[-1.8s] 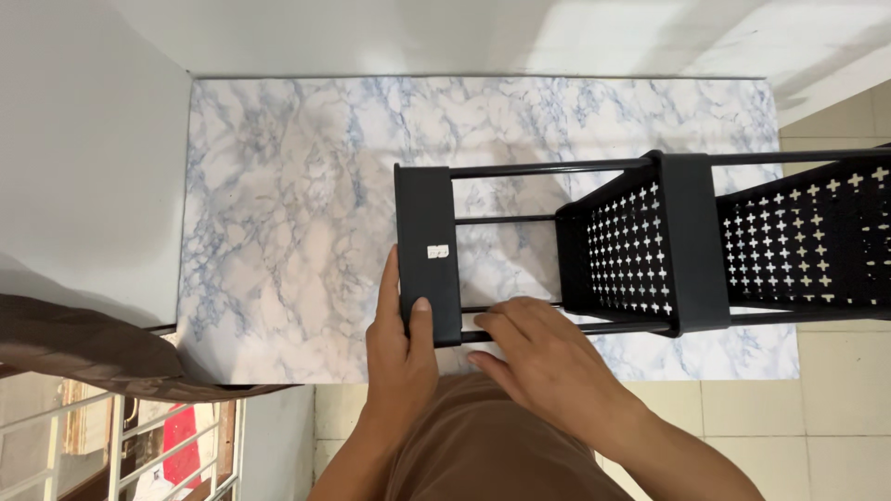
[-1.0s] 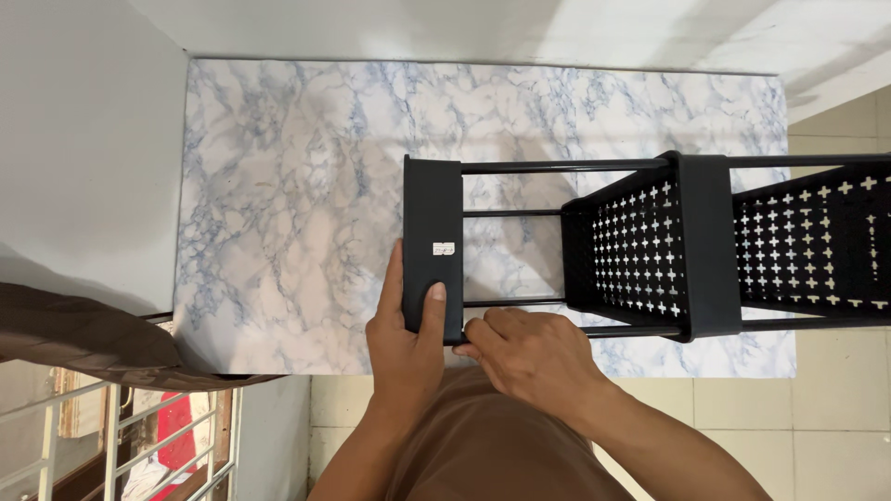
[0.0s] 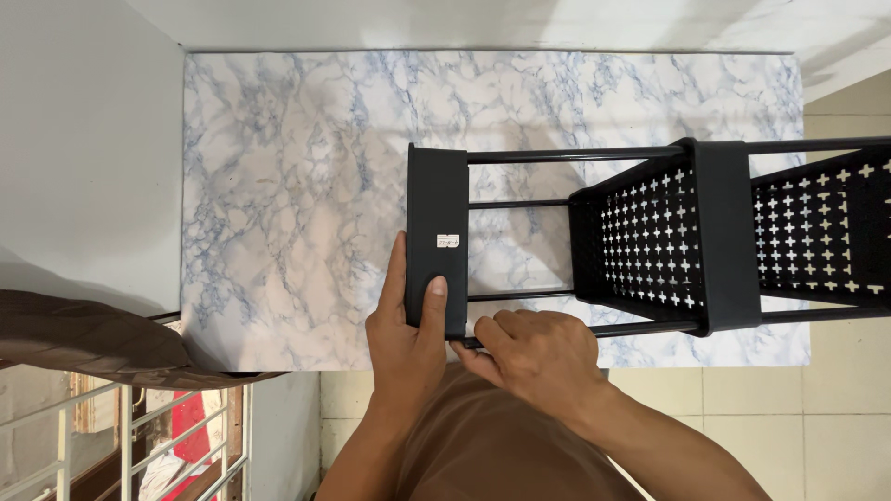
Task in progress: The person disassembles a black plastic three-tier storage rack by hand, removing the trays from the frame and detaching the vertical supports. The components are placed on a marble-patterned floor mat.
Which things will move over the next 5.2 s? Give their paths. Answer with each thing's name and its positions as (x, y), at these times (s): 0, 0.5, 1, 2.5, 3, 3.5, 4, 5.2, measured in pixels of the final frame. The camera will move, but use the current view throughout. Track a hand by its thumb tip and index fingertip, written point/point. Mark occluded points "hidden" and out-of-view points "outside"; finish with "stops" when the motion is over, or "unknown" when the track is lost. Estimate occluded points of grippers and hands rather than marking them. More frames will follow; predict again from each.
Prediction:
black perforated plastic tray: (437, 241) (435, 242) (434, 245) (440, 310) (432, 305) (423, 300) (431, 304) (414, 279)
left hand: (438, 281)/(401, 235) (437, 279)/(400, 234) (434, 271)/(394, 212) (434, 211)/(434, 222) (424, 207)/(426, 216) (422, 230)/(404, 198) (438, 235)/(419, 195) (431, 376)/(415, 348)
right hand: (462, 345)/(498, 344) (460, 343)/(498, 348) (490, 372)/(510, 327) (453, 230)/(473, 233) (444, 230)/(479, 226) (450, 245)/(484, 219) (471, 231)/(480, 209) (592, 354)/(644, 345)

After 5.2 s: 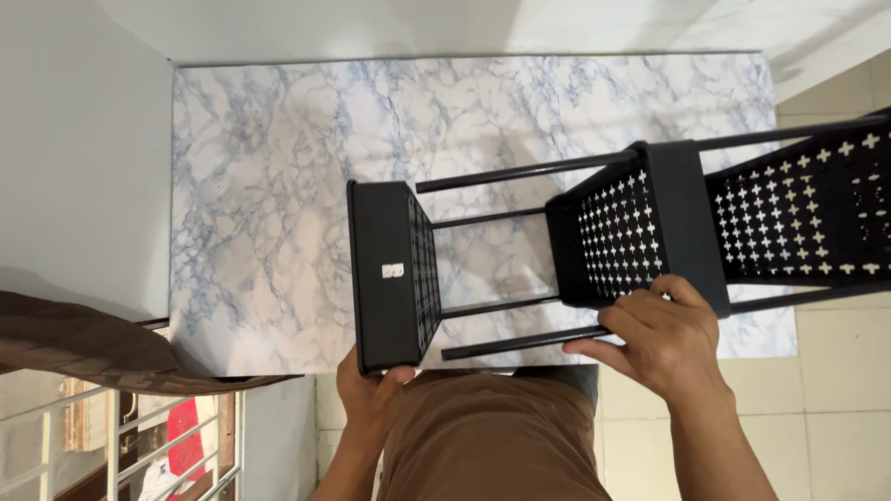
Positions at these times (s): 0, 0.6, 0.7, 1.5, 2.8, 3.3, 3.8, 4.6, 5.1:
black perforated plastic tray: (393, 276) (389, 264) (385, 266) (378, 237) (410, 215) (412, 206) (404, 200) (415, 200) (414, 200)
black tiered storage rack: (685, 230) (669, 223) (661, 222) (674, 220) (651, 201) (651, 194) (636, 194) stops
left hand: (410, 370)/(397, 345) (428, 333)/(420, 323) (424, 330)/(415, 321) (420, 342)/(401, 340) (419, 270)/(410, 278) (410, 261)/(404, 267) (396, 269)/(392, 263) (421, 301)/(403, 270) (417, 313)/(411, 303)
right hand: (564, 341)/(614, 330) (672, 315)/(726, 316) (630, 317)/(689, 292) (596, 307)/(635, 299) (595, 228)/(631, 227) (590, 217)/(631, 202) (438, 331)/(439, 302) (457, 331)/(456, 308) (438, 316)/(445, 297)

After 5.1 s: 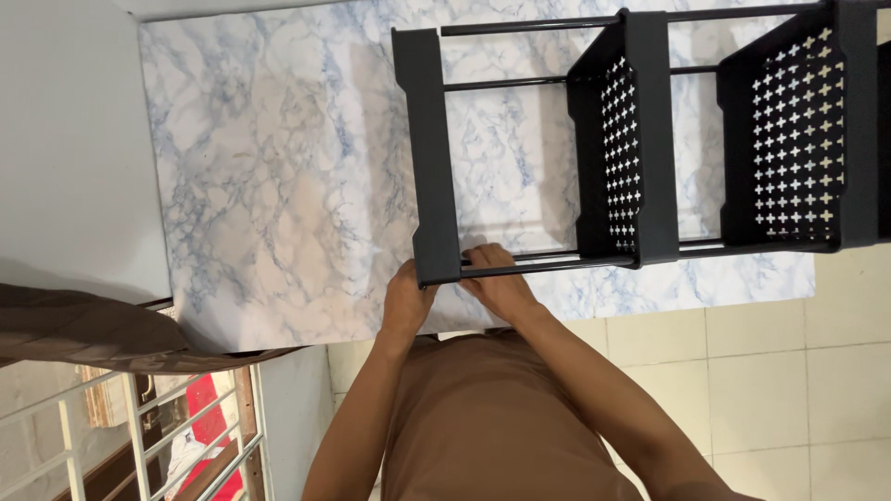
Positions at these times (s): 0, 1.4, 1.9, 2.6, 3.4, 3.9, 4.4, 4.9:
black perforated plastic tray: (429, 157) (362, 176) (368, 192) (322, 202) (329, 208) (324, 209) (324, 210) (317, 200)
black tiered storage rack: (671, 142) (678, 134) (685, 132) (635, 138) stops
left hand: (438, 276)/(432, 266) (356, 293)/(365, 284) (346, 295)/(357, 288) (330, 308)/(335, 300) (326, 311)/(326, 288) (299, 312)/(293, 300) (313, 324)/(313, 316) (274, 289)/(257, 268)
right hand: (461, 278)/(467, 258) (472, 266)/(470, 258) (468, 265)/(464, 254) (445, 275)/(437, 262) (438, 286)/(432, 270) (425, 285)/(421, 268) (410, 288)/(413, 271) (381, 295)/(389, 281)

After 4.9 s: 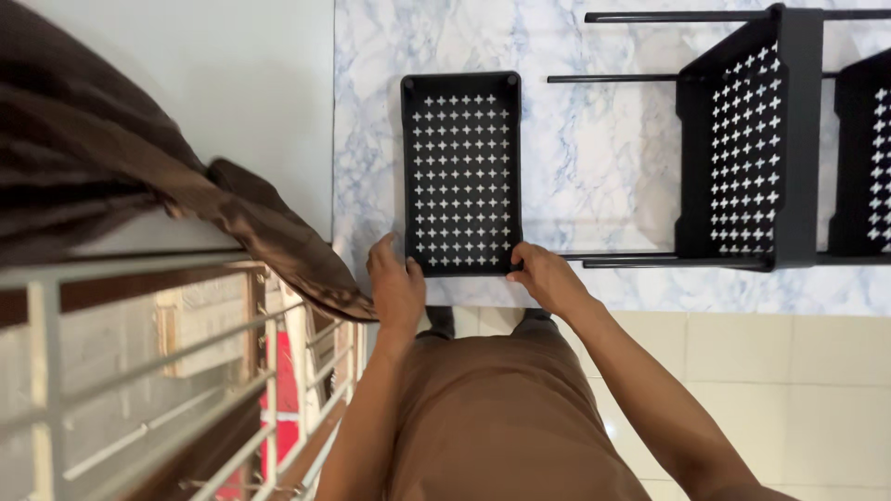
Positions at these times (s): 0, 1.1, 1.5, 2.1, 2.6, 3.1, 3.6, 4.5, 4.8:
black perforated plastic tray: (462, 175) (449, 179) stops
left hand: (411, 257)/(396, 235) (466, 256)/(466, 226) (462, 261)/(462, 228) (460, 264)/(463, 230) (460, 265)/(464, 231) (462, 266)/(464, 231) (471, 253)/(465, 231) (432, 261)/(437, 243) (384, 276)/(381, 265)
right hand: (510, 275)/(519, 263) (496, 282)/(508, 267) (496, 283)/(508, 268) (496, 287)/(503, 272) (496, 287)/(506, 272) (498, 287)/(507, 271) (500, 289)/(507, 273) (501, 279)/(508, 269) (451, 278)/(448, 266)

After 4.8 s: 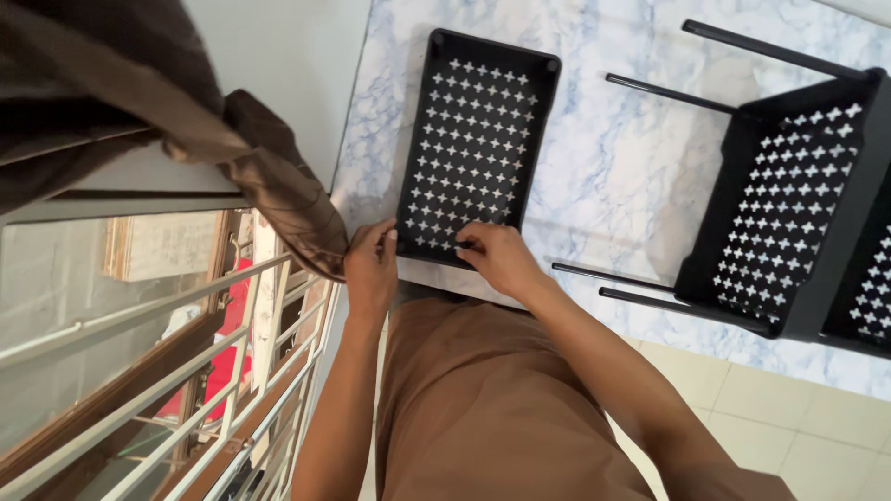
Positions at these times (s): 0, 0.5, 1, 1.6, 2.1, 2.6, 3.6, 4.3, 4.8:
left hand: (390, 232)/(390, 219) (406, 244)/(403, 235) (411, 244)/(407, 234) (413, 244)/(408, 235) (414, 245)/(410, 238) stops
right hand: (459, 252)/(458, 238) (438, 259)/(432, 247) (446, 252)/(431, 242) (418, 271)/(427, 254) stops

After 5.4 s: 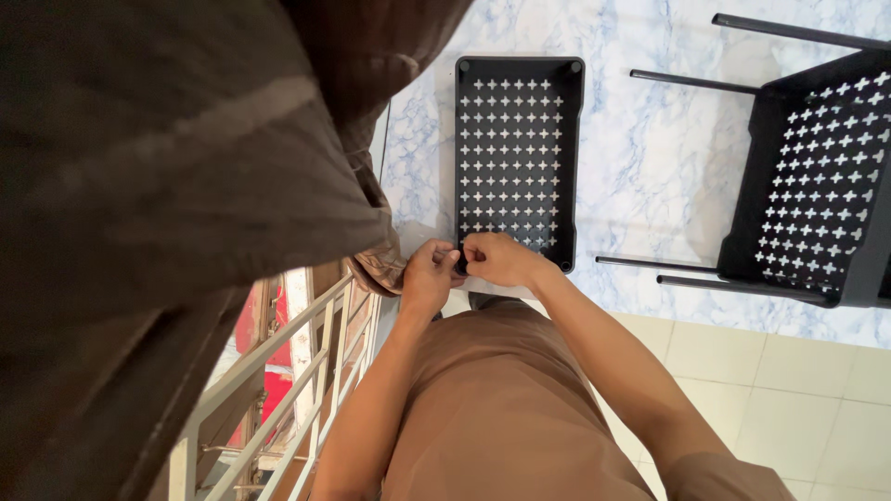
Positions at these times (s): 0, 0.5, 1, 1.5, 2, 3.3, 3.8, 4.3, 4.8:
black perforated plastic tray: (518, 166) (514, 163) (514, 164) (509, 172) (521, 212) (523, 189) (516, 193) (527, 201) (540, 209)
left hand: (455, 253)/(453, 249) (455, 251)/(451, 247) (454, 250)/(447, 237) (451, 250)/(440, 215) (436, 266)/(440, 230) (449, 221)/(432, 174) (454, 197)/(441, 155) (445, 251)/(416, 197) (458, 279)/(435, 240)
right hand: (473, 267)/(478, 264) (492, 256)/(482, 247) (480, 257)/(475, 247) (492, 250)/(488, 248) (566, 213)/(580, 185) (587, 234)/(603, 208) (581, 237)/(593, 214) (484, 208)/(480, 189) (456, 202)/(454, 194)

